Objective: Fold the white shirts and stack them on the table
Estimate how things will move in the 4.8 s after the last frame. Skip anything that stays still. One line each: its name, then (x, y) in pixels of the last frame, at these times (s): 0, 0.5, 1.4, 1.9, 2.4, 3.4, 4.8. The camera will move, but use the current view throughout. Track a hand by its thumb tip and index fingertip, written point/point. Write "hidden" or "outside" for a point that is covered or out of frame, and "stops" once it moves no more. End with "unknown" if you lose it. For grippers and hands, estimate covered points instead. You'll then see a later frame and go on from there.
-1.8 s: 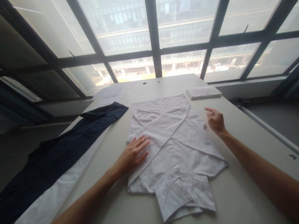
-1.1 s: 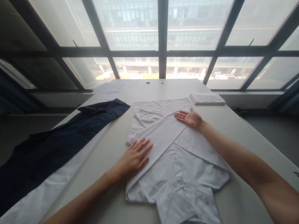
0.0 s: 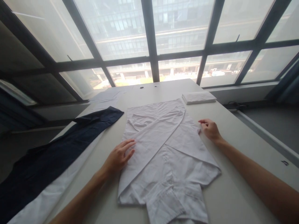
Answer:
left hand: (134, 150)/(137, 143) (127, 129)/(129, 126) (134, 109)/(133, 110) (141, 118)/(142, 114) (151, 126)/(152, 120) (143, 165)/(150, 151) (140, 147)/(140, 135)
right hand: (202, 123)/(198, 122) (200, 124)/(196, 124) (195, 126)/(194, 124) (196, 126)/(194, 125) (196, 126)/(194, 125) (195, 126)/(195, 125) (181, 141)/(179, 130)

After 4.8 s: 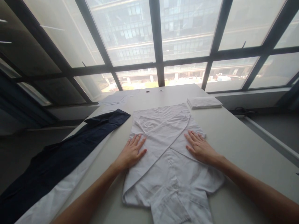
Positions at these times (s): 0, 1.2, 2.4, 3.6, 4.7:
white long-sleeved shirt: (167, 147) (167, 141) (168, 142) (167, 138) (167, 138)
left hand: (145, 150)/(145, 138) (152, 161)/(158, 150) (156, 191)/(160, 187) (163, 183)/(169, 163) (163, 192)/(169, 168)
right hand: (187, 146)/(184, 135) (186, 155)/(179, 151) (199, 185)/(195, 185) (189, 178)/(179, 162) (191, 176)/(181, 166)

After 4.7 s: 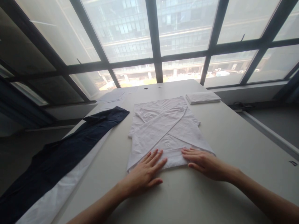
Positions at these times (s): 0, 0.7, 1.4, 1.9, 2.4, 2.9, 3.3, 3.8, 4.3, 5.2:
white long-sleeved shirt: (165, 132) (165, 132) (166, 133) (166, 133) (166, 133) (165, 133) (166, 133) (173, 134) (174, 134) (180, 134)
left hand: (163, 182)/(168, 160) (156, 166)/(163, 161) (142, 150)/(145, 140) (143, 155)/(147, 142) (143, 152)/(149, 143) (141, 147)/(144, 141) (137, 143)/(140, 139) (131, 138)/(134, 136) (132, 126)/(135, 123) (131, 129)/(133, 127)
right hand: (189, 166)/(180, 158) (190, 162)/(184, 161) (202, 148)/(190, 138) (203, 144)/(193, 136) (214, 133)/(208, 130) (197, 154)/(189, 152) (186, 173)/(178, 168) (201, 147)/(208, 156) (193, 156)/(190, 156) (206, 151)/(207, 155)

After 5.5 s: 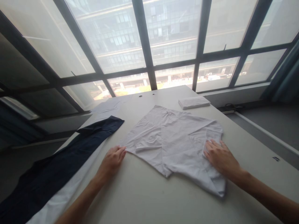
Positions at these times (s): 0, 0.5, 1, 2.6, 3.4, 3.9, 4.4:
white long-sleeved shirt: (175, 141) (174, 140) (174, 140) (170, 138) (171, 131) stops
left hand: (126, 152)/(127, 150) (128, 158)/(132, 149) (126, 171)/(130, 157) (115, 156)/(116, 156) (133, 132)/(134, 131) (159, 143)/(160, 135) (147, 140)/(146, 132)
right hand: (206, 150)/(205, 147) (208, 144)/(204, 137) (209, 141)/(203, 135) (224, 157)/(223, 157) (210, 135)/(211, 137) (172, 146)/(167, 138) (170, 148)/(168, 138)

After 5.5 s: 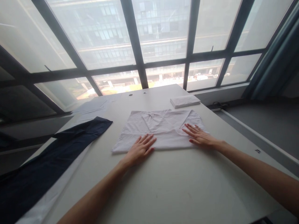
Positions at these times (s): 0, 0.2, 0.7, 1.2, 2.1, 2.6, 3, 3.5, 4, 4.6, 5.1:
white long-sleeved shirt: (164, 130) (164, 130) (164, 130) (164, 130) (163, 130) (164, 130) (165, 130) (164, 130) (163, 132) (163, 137) (163, 136)
left hand: (154, 148)/(157, 139) (153, 148)/(157, 138) (153, 148)/(157, 139) (154, 148)/(157, 139) (153, 148)/(156, 137) (137, 140)/(135, 133) (142, 140)/(142, 130) (150, 146)/(152, 137) (154, 153)/(153, 140) (164, 156)/(164, 141) (164, 157)/(163, 143)
right hand: (189, 140)/(182, 129) (200, 129)/(195, 123) (189, 141)/(185, 130) (203, 141)/(197, 130) (167, 150)/(163, 140) stops

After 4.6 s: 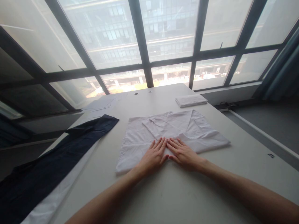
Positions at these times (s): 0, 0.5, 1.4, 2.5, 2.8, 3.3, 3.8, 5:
right hand: (168, 157)/(164, 143) (180, 147)/(176, 137) (180, 148)/(175, 137) (205, 120)/(188, 122) (219, 115)/(205, 116) (231, 116)/(220, 116) (184, 136)/(180, 142) (183, 139)/(179, 139)

